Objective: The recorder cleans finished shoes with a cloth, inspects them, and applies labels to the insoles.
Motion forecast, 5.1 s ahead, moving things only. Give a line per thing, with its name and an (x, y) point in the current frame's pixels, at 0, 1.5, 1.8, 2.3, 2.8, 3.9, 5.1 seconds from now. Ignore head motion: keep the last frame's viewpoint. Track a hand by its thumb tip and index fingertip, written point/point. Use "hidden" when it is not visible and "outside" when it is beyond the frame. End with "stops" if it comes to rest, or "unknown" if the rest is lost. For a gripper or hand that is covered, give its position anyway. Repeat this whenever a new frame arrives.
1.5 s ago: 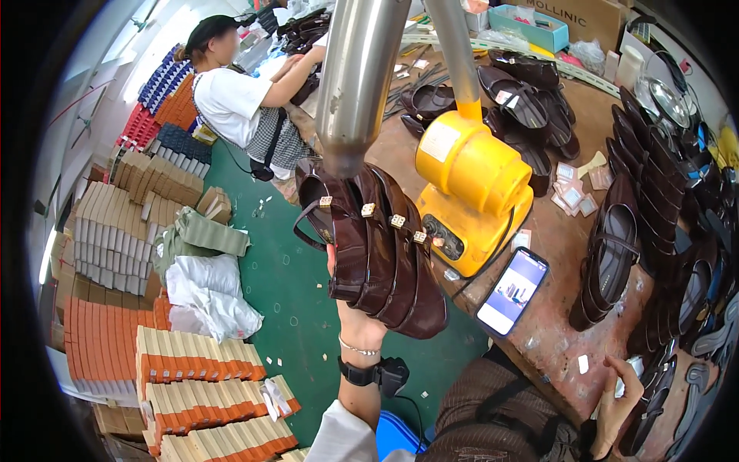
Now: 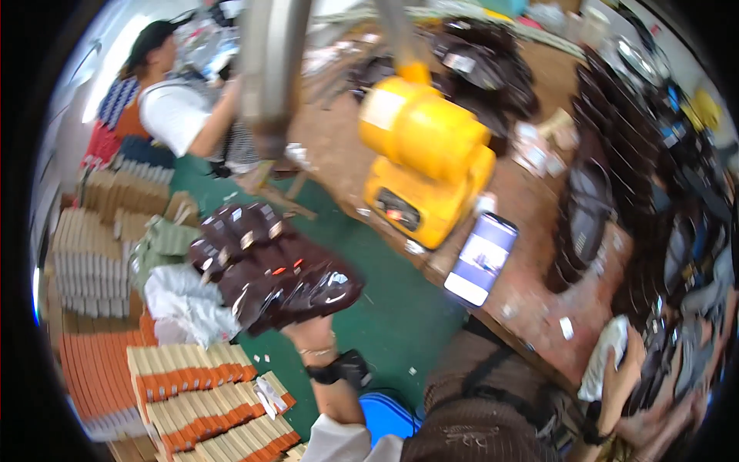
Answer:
short stack of brown buckled shoes: (275, 271) (558, 341) (560, 339) (576, 353) (546, 280) (482, 54) (474, 73)
white cloth: (604, 358) (596, 350) (598, 361) (638, 369) (552, 398) (602, 350) (599, 364)
left hand: (261, 297)/(275, 268) (545, 366)/(558, 322) (541, 367)/(557, 321) (538, 381)/(543, 335) (494, 328)/(527, 330) (478, 44)/(441, 45) (530, 337)/(535, 313)
right hand: (613, 352)/(630, 328) (580, 361)/(588, 342) (602, 365)/(612, 355) (633, 378)/(641, 358) (581, 403)/(589, 382) (609, 350)/(622, 330) (639, 139)/(624, 148)

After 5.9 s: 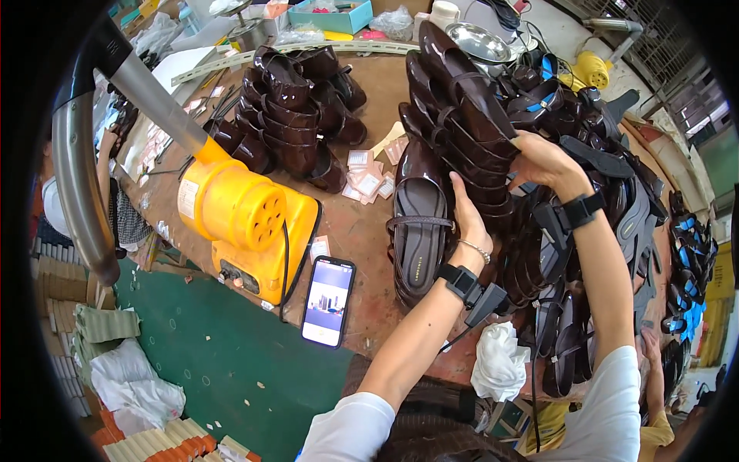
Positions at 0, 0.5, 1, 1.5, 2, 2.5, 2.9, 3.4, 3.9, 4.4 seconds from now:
tall stack of brown buckled shoes: (468, 127) (587, 175) (598, 293) (378, 368) (243, 398) (210, 364) (184, 340) (157, 336) (138, 336) (137, 343)
single glossy brown shoe: hidden (450, 190) (400, 172) stops
left hand: (450, 173)/(478, 180) (529, 232)/(517, 200) (491, 372)/(454, 265) (323, 453)/(257, 358) (171, 441)/(176, 395) (119, 340)/(137, 323) unknown
right hand: (500, 138)/(485, 138) (641, 252)/(627, 215) (613, 353)/(631, 326) (428, 414)/(422, 389) (282, 430)/(262, 411) (224, 398)/(202, 389) (187, 384)/(171, 371) (166, 377)/(146, 365) (153, 361)/(139, 366) (163, 344)/(151, 363)

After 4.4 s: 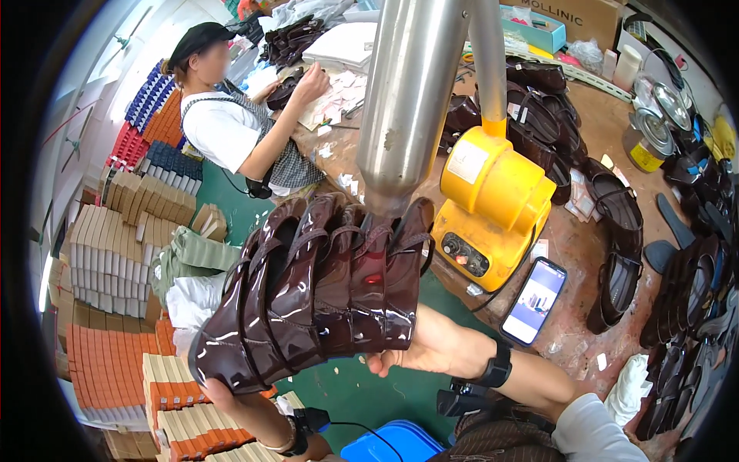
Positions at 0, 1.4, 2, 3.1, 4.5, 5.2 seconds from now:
tall stack of brown buckled shoes: (318, 289) (391, 351) (422, 307) (364, 264) (334, 272) (325, 310)
left hand: (196, 378)/(197, 336) (373, 427)/(424, 384) (356, 338)/(392, 306) (335, 296)/(361, 269) (315, 306)/(331, 267) (316, 338)/(331, 296)
right hand: (378, 300)/(350, 318) (415, 427)/(427, 365) (619, 351)/(615, 337) (622, 343)/(619, 330) (623, 341)/(621, 330) (633, 358)/(634, 346)

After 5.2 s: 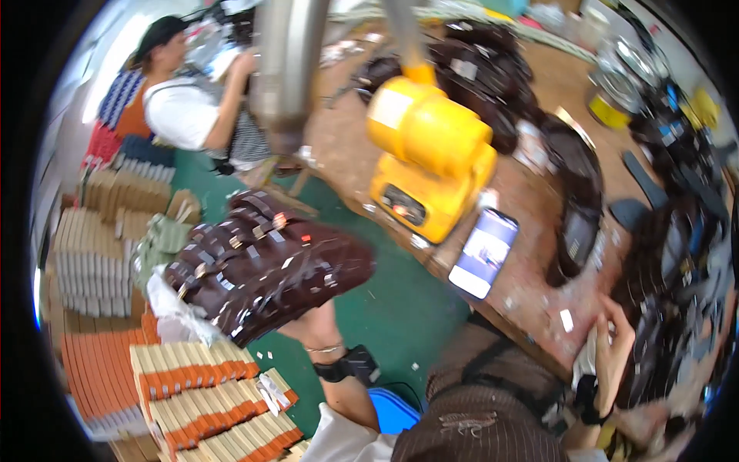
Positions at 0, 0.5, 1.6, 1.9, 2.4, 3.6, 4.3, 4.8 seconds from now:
tall stack of brown buckled shoes: (268, 268) (341, 361) (576, 336) (572, 332) (572, 334) (569, 325) (518, 359) (484, 281)
white cloth: (587, 358) (604, 350) (660, 344) (649, 329) (625, 349) (612, 359) (593, 322) (549, 349)
left hand: (260, 295)/(275, 255) (383, 360)/(379, 286) (555, 372)/(574, 309) (558, 377)/(574, 313) (563, 376)/(586, 321) (541, 379)/(584, 315) (510, 372)/(515, 351) (464, 334)/(488, 335)
right hand: (602, 317)/(603, 304) (592, 366)/(612, 335) (609, 357)/(626, 340) (614, 338)/(626, 332) (611, 368)/(619, 362) (581, 376)/(589, 360) (570, 389)/(582, 369) (538, 381)/(550, 354)

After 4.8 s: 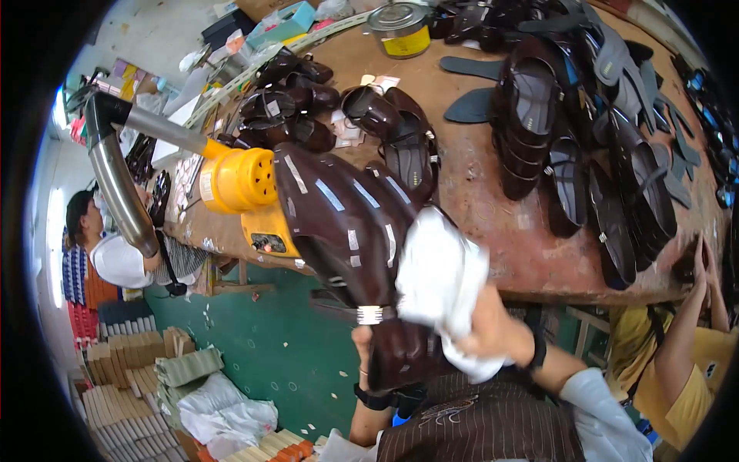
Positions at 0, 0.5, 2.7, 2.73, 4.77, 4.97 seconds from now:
tall stack of brown buckled shoes: (358, 260) (353, 271) (406, 185) (405, 185) (422, 133) (422, 133)
white cloth: (445, 286) (456, 306) (447, 43) stops
left hand: (367, 314)/(397, 303) (355, 338)/(380, 320) (370, 210)/(374, 200) (370, 209)/(375, 198) (298, 32)/(289, 28) (283, 44)/(276, 44)
right hand: (441, 324)/(424, 291) (464, 326)/(448, 304) (509, 275)/(525, 237) (525, 261)/(535, 230) (712, 207)/(712, 202) (609, 256)/(614, 239)

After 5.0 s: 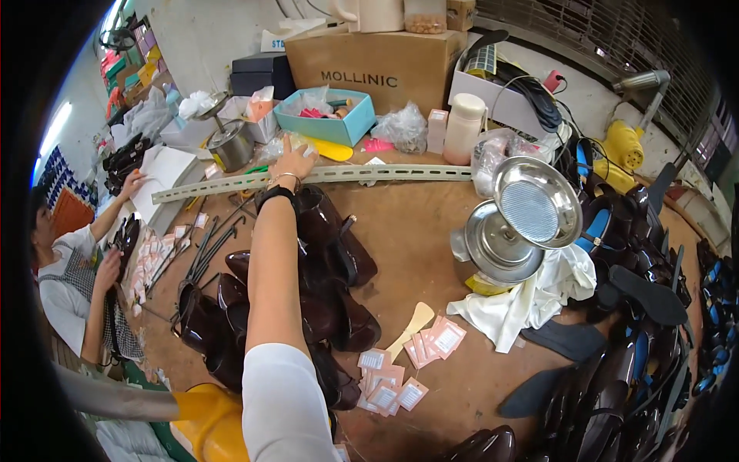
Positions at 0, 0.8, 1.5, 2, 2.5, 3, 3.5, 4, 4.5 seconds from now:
clear bag of plastic tag fasteners: (277, 150) (280, 159) (287, 161) (205, 39) hidden hidden outside outside outside
left hand: (312, 161)/(304, 153) (308, 163)/(295, 152) (280, 168)/(265, 168) (302, 110)/(284, 95) unknown

